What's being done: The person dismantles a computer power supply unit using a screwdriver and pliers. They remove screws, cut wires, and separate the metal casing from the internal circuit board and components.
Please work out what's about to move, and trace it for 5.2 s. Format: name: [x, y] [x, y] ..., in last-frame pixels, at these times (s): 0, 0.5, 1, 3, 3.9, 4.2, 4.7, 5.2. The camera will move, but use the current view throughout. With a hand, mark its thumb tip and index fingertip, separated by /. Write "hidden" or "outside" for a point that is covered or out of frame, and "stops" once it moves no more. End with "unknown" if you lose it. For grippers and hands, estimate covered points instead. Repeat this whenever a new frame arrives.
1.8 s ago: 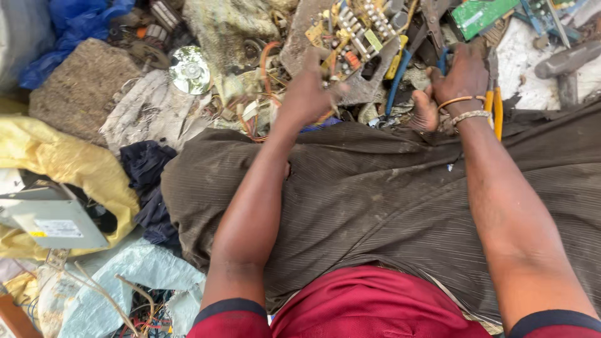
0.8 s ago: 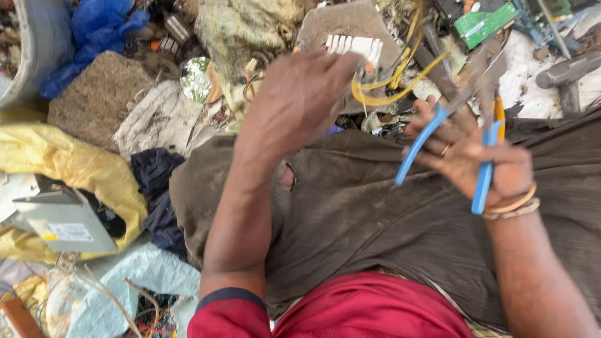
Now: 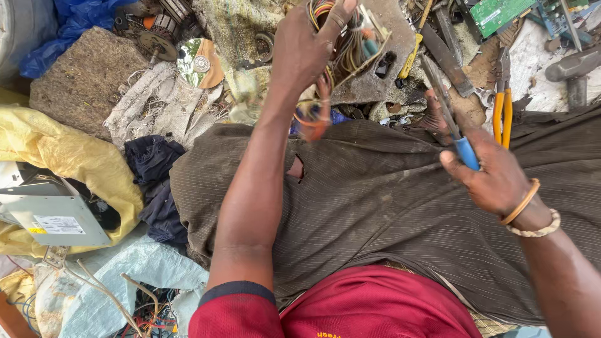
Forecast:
circuit board with colored wires: [355, 45] [364, 57] [376, 51] [357, 67] [372, 65] [362, 61] [364, 61] [359, 37]
blue-handled metal snips: [451, 120] [472, 72] [472, 60] [445, 58] [475, 52] [410, 52] [459, 47] [442, 42]
left hand: [348, 13]/[330, 12] [370, 34]/[360, 21] [392, 40]/[381, 30] [328, 32]/[332, 48] [367, 41]/[347, 31] [323, 40]/[305, 31] [335, 44]/[337, 36] [349, 67]/[336, 27]
right hand: [438, 157]/[456, 107] [523, 108]/[502, 41] [522, 85]/[490, 27] [489, 90]/[467, 54] [440, 88]/[478, 31] [382, 77]/[409, 37] [427, 91]/[466, 28] [440, 96]/[496, 12]

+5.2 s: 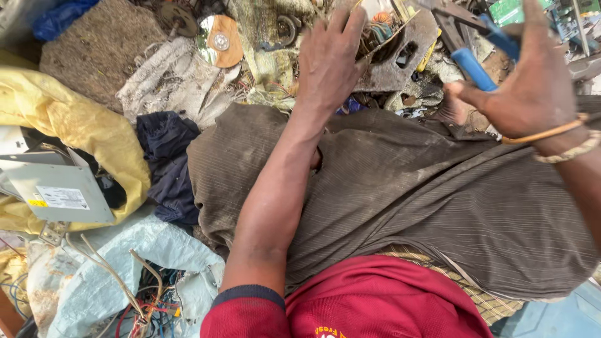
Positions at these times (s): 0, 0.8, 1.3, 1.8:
circuit board with colored wires: [380, 28] [384, 28] [392, 25] [390, 40]
blue-handled metal snips: [465, 36] [456, 12] [468, 20] [454, 36]
left hand: [367, 58]/[360, 16] [368, 47]/[360, 26] [380, 53]/[372, 31] [380, 37]/[372, 14]
right hand: [459, 90]/[521, 9] [509, 42]/outside [511, 39]/outside [511, 42]/outside

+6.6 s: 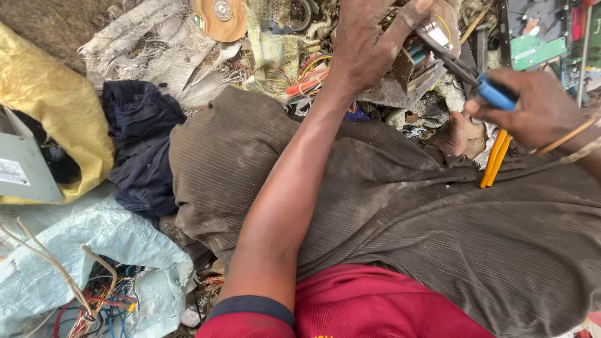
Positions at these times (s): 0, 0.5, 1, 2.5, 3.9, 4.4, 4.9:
circuit board with colored wires: [418, 49] [416, 49] [415, 49] [417, 41] [432, 50] [416, 54] [411, 54]
blue-handled metal snips: [465, 71] [464, 56] [463, 56] [441, 83] [486, 122] [482, 123] [441, 123]
right hand: [466, 110]/[492, 106] [478, 112]/[495, 56] [460, 104]/[476, 101] [426, 128]/[428, 114] [481, 145]/[460, 144] [486, 137]/[468, 157] [425, 155]/[420, 151]

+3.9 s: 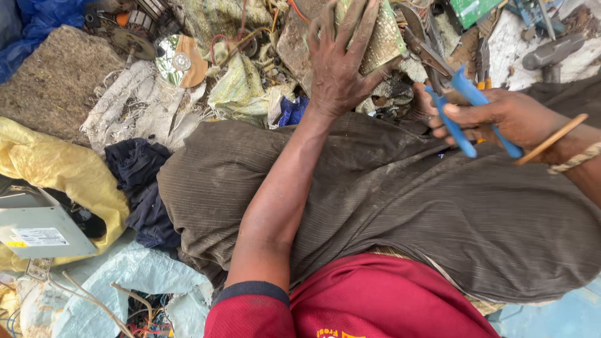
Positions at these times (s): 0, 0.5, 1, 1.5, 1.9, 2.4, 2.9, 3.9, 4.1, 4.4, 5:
circuit board with colored wires: [371, 36] [359, 43] [353, 46] [358, 44] [353, 41] [358, 45] [344, 41] [334, 55] [322, 66] [309, 81] [370, 15]
blue-handled metal snips: [446, 84] [448, 86] [411, 97] [430, 93] [417, 91] [438, 95] [395, 76] [407, 43] [387, 35] [350, 64] [425, 21]
left hand: [397, 64]/[372, 7] [387, 76]/[368, 23] [383, 76]/[359, 22] [387, 77]/[367, 24] [386, 75]/[363, 22] [386, 81]/[370, 27] [372, 70]/[338, 17] outside/[306, 18] unknown
right hand: [445, 107]/[433, 111] [454, 98]/[448, 121] [404, 132]/[402, 129] [426, 128]/[432, 124] [432, 143]/[412, 111] [442, 118]/[425, 134] [403, 99]/[372, 93] [353, 69]/[374, 52] [340, 74]/[370, 53] [323, 91]/[357, 60] [356, 69]/[388, 40]

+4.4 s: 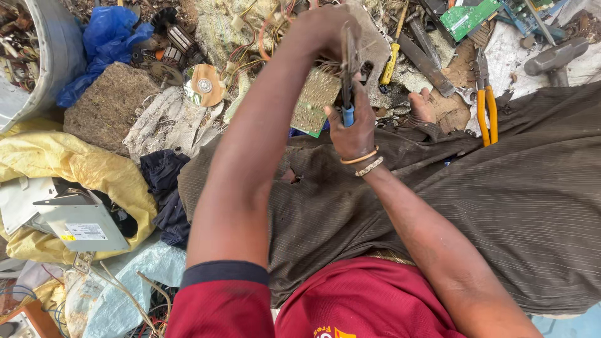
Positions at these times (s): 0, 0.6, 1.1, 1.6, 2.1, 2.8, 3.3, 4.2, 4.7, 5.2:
circuit board with colored wires: [316, 99] [358, 37] [322, 28] [333, 49] [340, 67] [351, 69] [348, 73] [351, 64] stops
blue-handled metal snips: [348, 80] [404, 37] [393, 42] [426, 67] [432, 86] [451, 47] [470, 20] [475, 41] [457, 40] [466, 31]
left hand: [345, 59]/[344, 44] [373, 37]/[347, 24] [341, 41]/[310, 26] [335, 47]/[328, 28] [343, 40]/[331, 24] [358, 41]/[351, 24] [358, 38]/[353, 23] [344, 29]/[350, 21] [357, 30]/[346, 20] [361, 28]/[348, 23]
right hand: [325, 106]/[355, 76] [346, 82]/[374, 56] [368, 84]/[384, 75] [401, 112]/[414, 102] [437, 121]/[470, 76] [503, 70]/[492, 10] [507, 44]/outside [512, 71]/[511, 21] [514, 50]/outside [532, 45]/outside

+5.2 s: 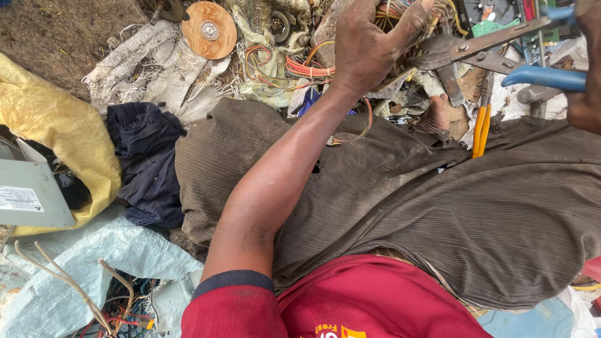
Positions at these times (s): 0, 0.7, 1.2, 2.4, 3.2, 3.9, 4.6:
circuit board with colored wires: [402, 56] [405, 59] [396, 65] [391, 60] [404, 68] [392, 65] [396, 59]
blue-handled metal snips: [490, 49] [489, 45] [481, 57] [479, 52] [482, 53] [491, 57] [495, 46]
left hand: [429, 16]/[406, 5] [429, 20]/[417, 12] [406, 18]/[409, 17] [384, 6]/[381, 28] [407, 27]/[408, 34] [384, 12]/[374, 31] [389, 10]/[385, 23]
right hand: [542, 78]/[553, 27] [526, 66]/[533, 30] [515, 73]/[520, 42] [504, 73]/[514, 27] [493, 72]/[500, 42] [509, 86]/[517, 39] [515, 86]/[520, 43]

